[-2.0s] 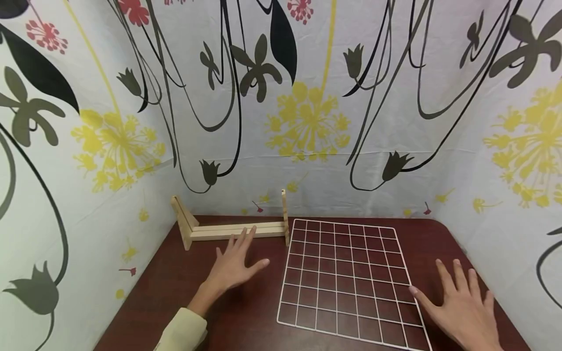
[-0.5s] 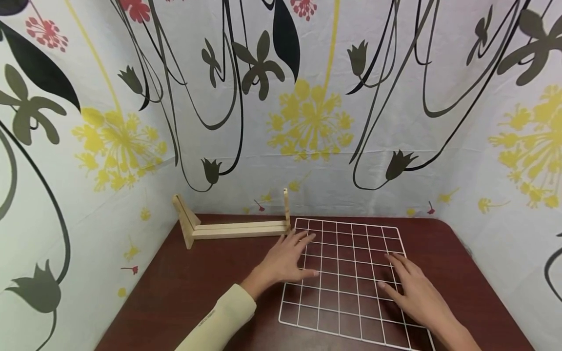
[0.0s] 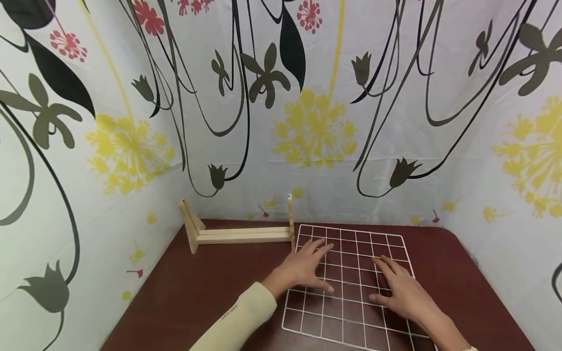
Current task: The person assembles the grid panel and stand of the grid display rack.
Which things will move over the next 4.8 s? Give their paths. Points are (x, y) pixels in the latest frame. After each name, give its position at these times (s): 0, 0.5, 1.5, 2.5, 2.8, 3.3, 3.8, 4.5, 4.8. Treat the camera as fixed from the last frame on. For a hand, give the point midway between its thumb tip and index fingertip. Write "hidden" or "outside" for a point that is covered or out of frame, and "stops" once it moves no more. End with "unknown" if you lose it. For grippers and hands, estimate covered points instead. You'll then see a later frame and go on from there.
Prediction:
left hand: (339, 267) (352, 272) (347, 258) (347, 257) (345, 257) (342, 257) (339, 258) (341, 261) (344, 262)
right hand: (376, 278) (360, 276) (359, 257) (360, 257) (359, 258) (361, 260) (362, 262) (364, 264) (366, 265)

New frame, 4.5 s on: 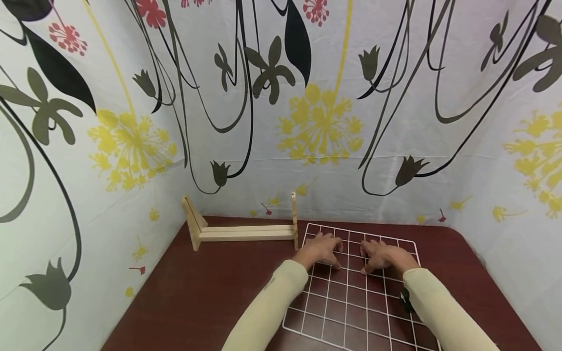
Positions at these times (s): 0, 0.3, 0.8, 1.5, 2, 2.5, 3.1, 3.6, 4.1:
white wire grid panel: (357, 286) (359, 288) (359, 287) (359, 282) (360, 273) (363, 270) (365, 266) (369, 252) (361, 241)
left hand: (345, 261) (348, 262) (349, 257) (340, 248) (317, 229) (312, 227) (305, 218) (299, 209) (290, 204)
right hand: (369, 263) (370, 265) (372, 265) (371, 259) (370, 250) (371, 248) (375, 242) (386, 229) (452, 221)

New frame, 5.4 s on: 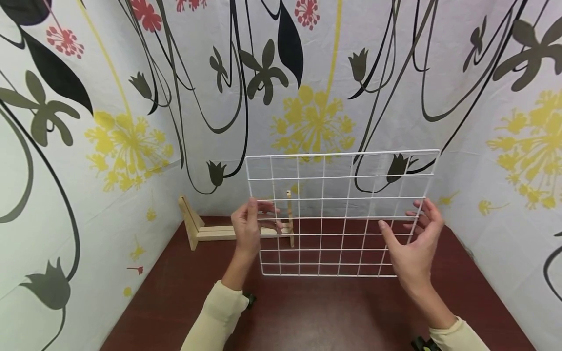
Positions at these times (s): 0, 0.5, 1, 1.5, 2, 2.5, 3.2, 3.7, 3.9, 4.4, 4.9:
white wire grid panel: (334, 219) (317, 222) (309, 226) (312, 225) (316, 225) (322, 227) (326, 230) (333, 234) (338, 236) (342, 234) (342, 232)
left hand: (269, 203) (251, 205) (245, 208) (246, 207) (249, 205) (256, 206) (261, 210) (267, 211) (271, 213) (274, 213) (276, 216)
right hand: (409, 213) (392, 219) (388, 224) (389, 227) (374, 236) (335, 249) (328, 239) (325, 230) (327, 228) (327, 222) (329, 216)

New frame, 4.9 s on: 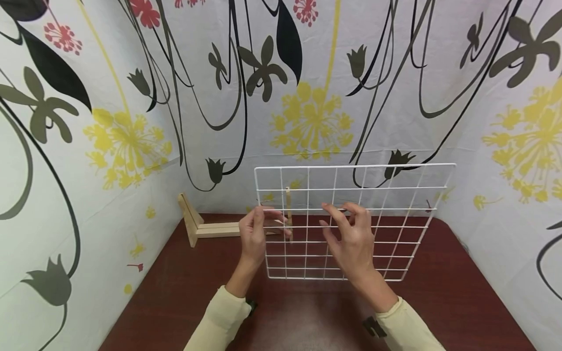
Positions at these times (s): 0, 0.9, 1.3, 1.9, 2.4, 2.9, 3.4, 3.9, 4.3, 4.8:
wooden rack stand: (242, 229) (242, 229) (242, 229) (242, 229) (242, 229) (243, 227) (248, 228) (257, 228) (271, 226) (279, 224)
left hand: (275, 212) (220, 190) (186, 183) (165, 181) (183, 191) (188, 193) (194, 193) (205, 193) (220, 192) (231, 191)
right hand: (329, 212) (328, 215) (328, 216) (328, 219) (324, 222) (323, 223) (326, 222) stops

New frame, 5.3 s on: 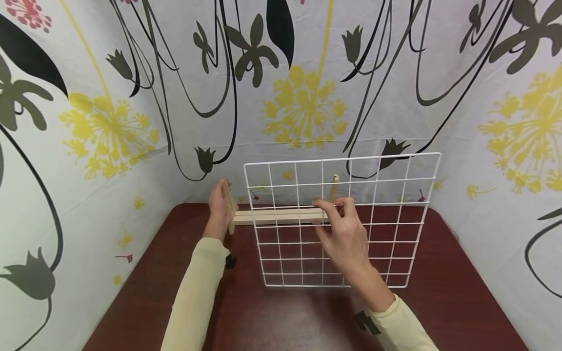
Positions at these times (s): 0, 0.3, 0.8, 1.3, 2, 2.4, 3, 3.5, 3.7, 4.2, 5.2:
white wire grid panel: (336, 224) (339, 225) (337, 225) (339, 226) (342, 224) (340, 216) (342, 202) (339, 186) (339, 175) (336, 155) (326, 146)
wooden rack stand: (282, 215) (289, 216) (301, 215) (309, 215) (313, 215) (313, 213) stops
left hand: (232, 181) (238, 180) (251, 179) (261, 179) stops
right hand: (321, 212) (322, 212) (320, 214) (321, 215) (326, 212) (325, 208) (328, 193) (327, 173) (329, 163) (328, 144) (321, 135)

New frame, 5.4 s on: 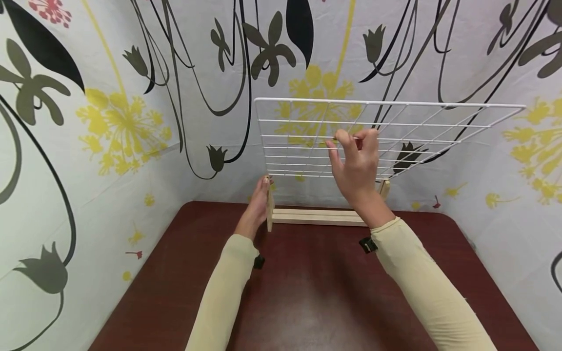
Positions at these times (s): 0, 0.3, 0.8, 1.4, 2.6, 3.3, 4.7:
white wire grid panel: (345, 149) (345, 148) (346, 145) (336, 141) (335, 137) (335, 135) (334, 130)
left hand: (274, 178) (274, 177) (274, 178) (274, 177) (275, 178) (268, 152) (265, 101)
right hand: (340, 136) (339, 135) (329, 133) (320, 130) (321, 131) (325, 123) (374, 114)

